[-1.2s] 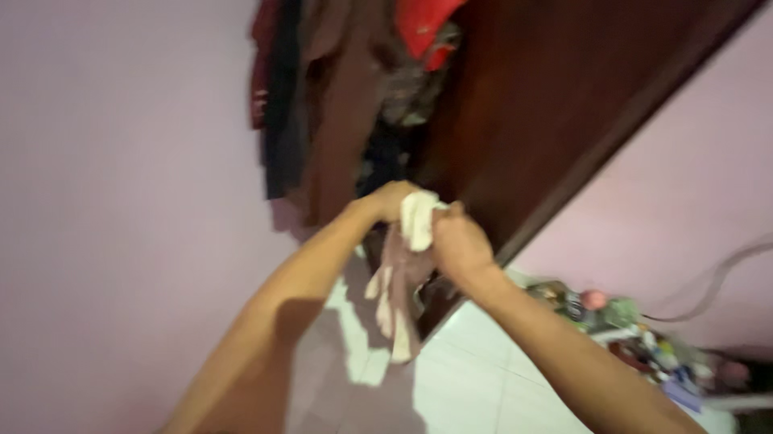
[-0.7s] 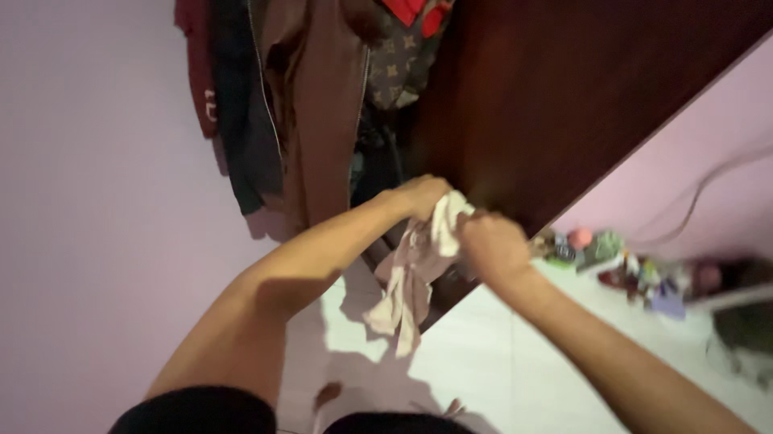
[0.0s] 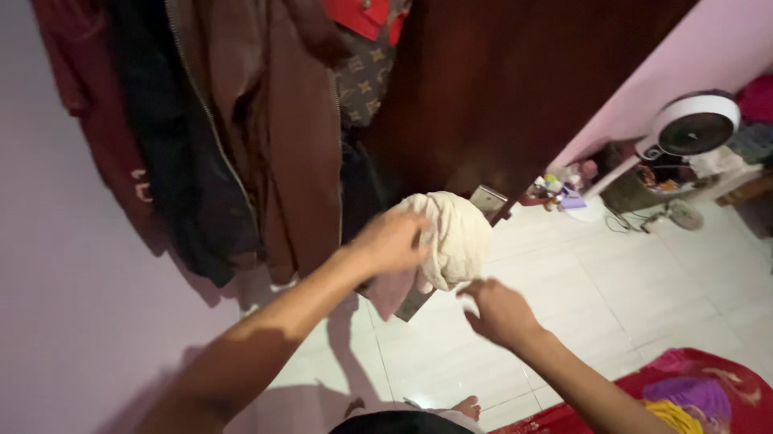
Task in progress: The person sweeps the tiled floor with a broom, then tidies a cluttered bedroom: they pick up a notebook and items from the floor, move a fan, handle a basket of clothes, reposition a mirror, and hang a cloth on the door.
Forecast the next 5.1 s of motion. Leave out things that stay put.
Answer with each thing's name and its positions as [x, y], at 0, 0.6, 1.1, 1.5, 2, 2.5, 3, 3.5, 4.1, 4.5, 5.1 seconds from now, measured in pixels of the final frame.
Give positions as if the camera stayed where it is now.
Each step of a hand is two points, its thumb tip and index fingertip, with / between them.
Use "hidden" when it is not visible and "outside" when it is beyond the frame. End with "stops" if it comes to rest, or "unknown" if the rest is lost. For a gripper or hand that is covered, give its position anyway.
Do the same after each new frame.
cream cloth: [444, 244] [431, 254] [438, 251] [430, 253] [440, 247] [445, 233] stops
left hand: [429, 251]/[432, 230] [430, 226]/[438, 217] [441, 235]/[440, 205] [439, 247]/[425, 225] [437, 233]/[432, 200] [608, 253]/[609, 235] [617, 193]/[627, 166] [641, 146]/[646, 117] [746, 132]/[763, 107] outside outside
right hand: [472, 309]/[460, 289] [472, 227]/[462, 206] [471, 280]/[455, 265] [474, 240]/[477, 222] [482, 255]/[480, 224] [628, 272]/[631, 243] [724, 255]/[735, 239] [756, 182]/outside outside outside outside

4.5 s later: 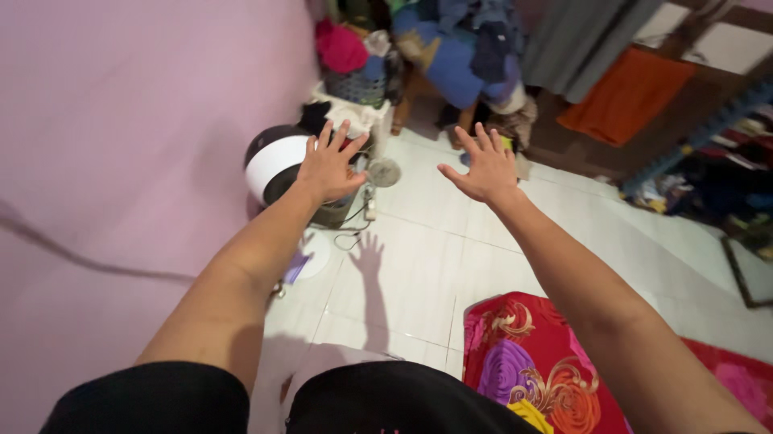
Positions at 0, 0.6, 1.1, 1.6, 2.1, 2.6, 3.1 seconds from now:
left hand: [364, 177]/[365, 134] [318, 105]/[328, 64] [374, 126]/[394, 89] outside unknown
right hand: [442, 169]/[461, 128] [398, 110]/[427, 72] [478, 159]/[530, 120] outside unknown

